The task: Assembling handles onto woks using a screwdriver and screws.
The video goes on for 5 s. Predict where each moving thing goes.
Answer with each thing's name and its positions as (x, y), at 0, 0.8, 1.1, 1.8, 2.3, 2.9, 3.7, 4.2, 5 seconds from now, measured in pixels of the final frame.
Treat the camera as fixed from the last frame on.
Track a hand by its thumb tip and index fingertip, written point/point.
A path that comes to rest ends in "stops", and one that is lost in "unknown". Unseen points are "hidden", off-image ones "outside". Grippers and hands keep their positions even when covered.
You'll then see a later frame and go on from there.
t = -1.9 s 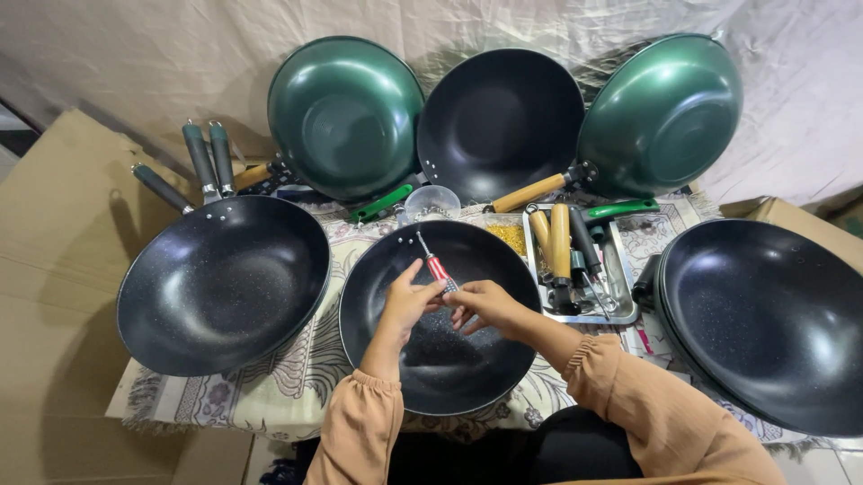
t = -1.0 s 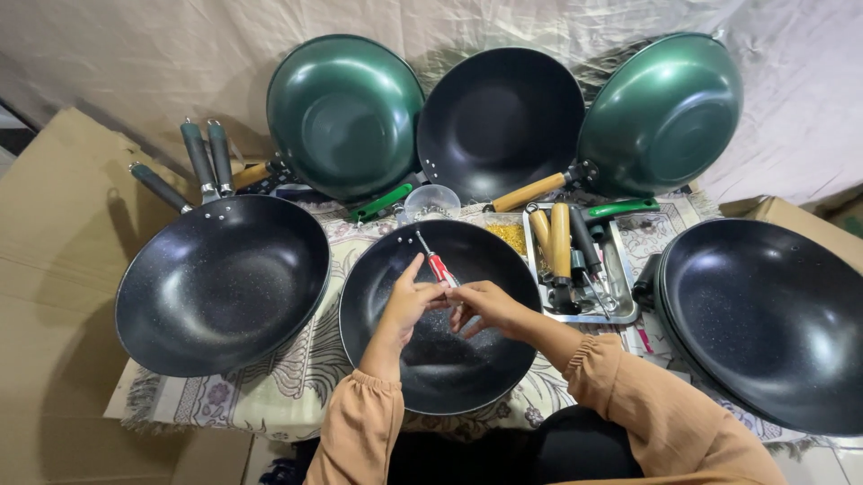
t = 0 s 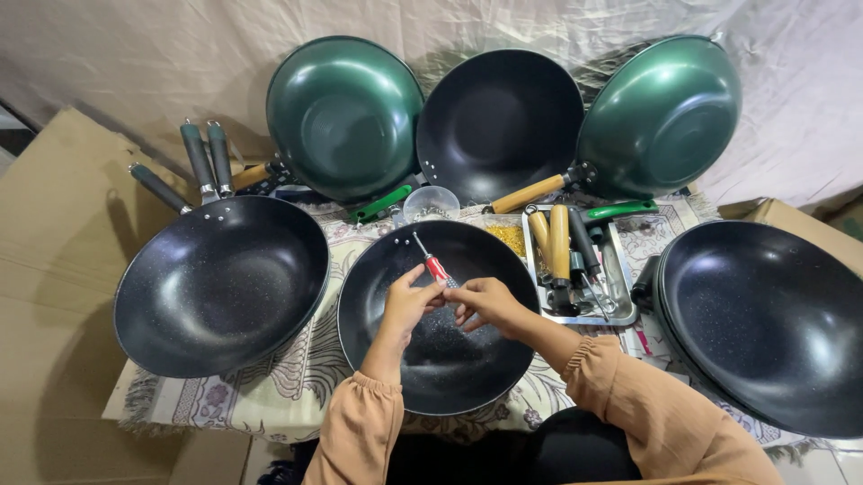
red and white screwdriver: (436, 269) (462, 264) (533, 226) (554, 249) (549, 253) (547, 257) hidden hidden hidden
left hand: (445, 282)/(421, 268) (475, 296)/(455, 260) (542, 266)/(528, 233) (546, 267)/(545, 244) (549, 270)/(545, 255) (544, 275)/(544, 256) (533, 362)/(554, 355) (479, 261)/(444, 233) (493, 281)/(478, 229)
right hand: (440, 293)/(454, 307) (467, 301)/(466, 275) (526, 242)/(531, 249) (554, 264)/(563, 267) (551, 263)/(565, 265) (552, 262)/(557, 268) (505, 268)/(499, 254) (511, 270)/(511, 265) (518, 257)/(519, 249)

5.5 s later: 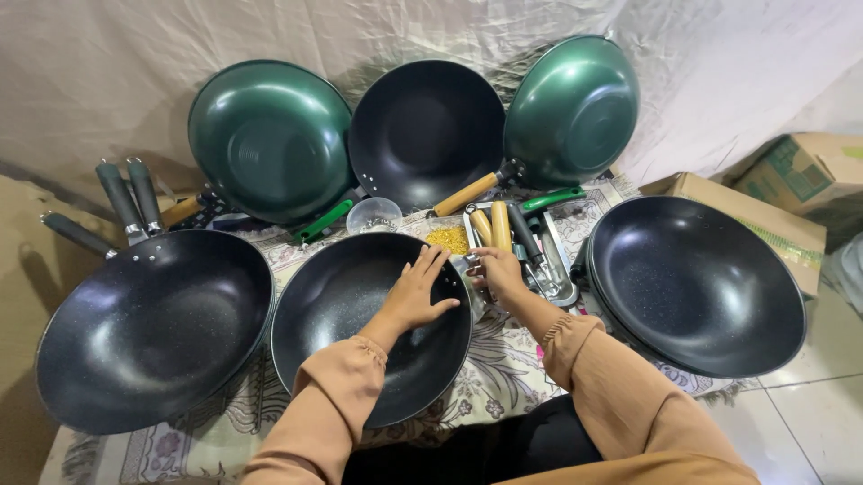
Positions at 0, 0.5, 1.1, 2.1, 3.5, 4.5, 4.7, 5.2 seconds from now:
dark gray wok handle: (523, 232) (523, 232) (523, 232) (526, 225) (531, 220) (431, 256) (431, 257) (432, 241)
left hand: (458, 307)/(449, 251) (457, 305)/(449, 249) (457, 305)/(449, 249) (465, 262)/(457, 251) (529, 281)/(534, 259) (422, 236)/(431, 231) (421, 236)/(430, 230) (413, 242)/(379, 207)
right hand: (484, 260)/(471, 252) (469, 254)/(470, 256) (471, 248)/(472, 254) (541, 238)/(537, 234) (546, 234)/(550, 223) (435, 274)/(420, 258) (434, 271)/(421, 255) (452, 262)/(449, 236)

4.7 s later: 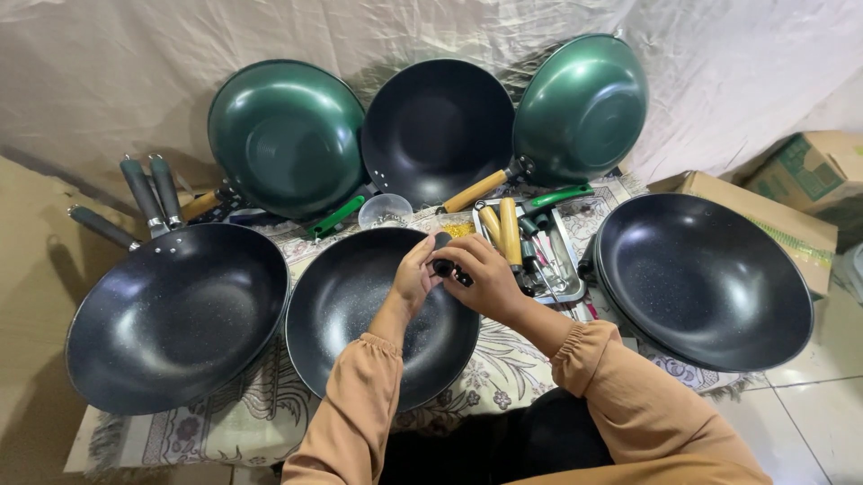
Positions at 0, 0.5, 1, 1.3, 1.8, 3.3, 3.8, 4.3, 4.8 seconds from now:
dark gray wok handle: (442, 255) (443, 239) (465, 247) (508, 210) (527, 225) (530, 229) stops
left hand: (432, 234)/(440, 229) (424, 239)/(391, 205) (479, 264)/(452, 209) (476, 247)/(472, 217) (488, 265)/(478, 254) stops
right hand: (445, 268)/(433, 252) (463, 260)/(460, 234) (466, 257)/(462, 234) (477, 238)/(496, 224) (494, 236)/(525, 224) (505, 239)/(562, 215) (505, 238)/(561, 216) stops

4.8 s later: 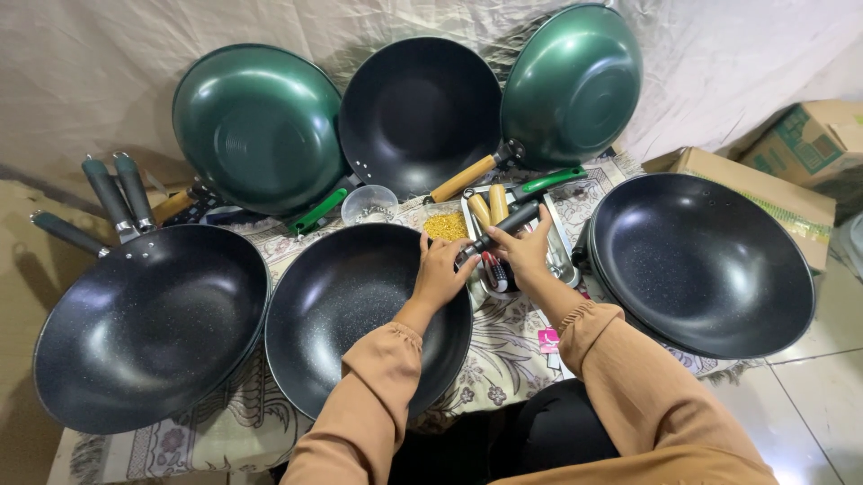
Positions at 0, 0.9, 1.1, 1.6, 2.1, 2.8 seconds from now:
black speckled wok: (368, 323) (367, 326) (365, 332) (375, 353) stops
dark gray wok handle: (514, 221) (498, 225) (495, 226) (479, 223) (473, 221) (470, 219)
left hand: (479, 259)/(470, 243) (477, 254)/(466, 241) (475, 255)/(464, 243) (469, 254)/(456, 242) (462, 249)/(449, 244) (522, 237)/(513, 220)
right hand: (490, 229)/(545, 206) (481, 241)/(529, 210) (479, 245)/(525, 210) (469, 249)/(505, 209) (472, 264)/(486, 216) (519, 237)/(523, 230)

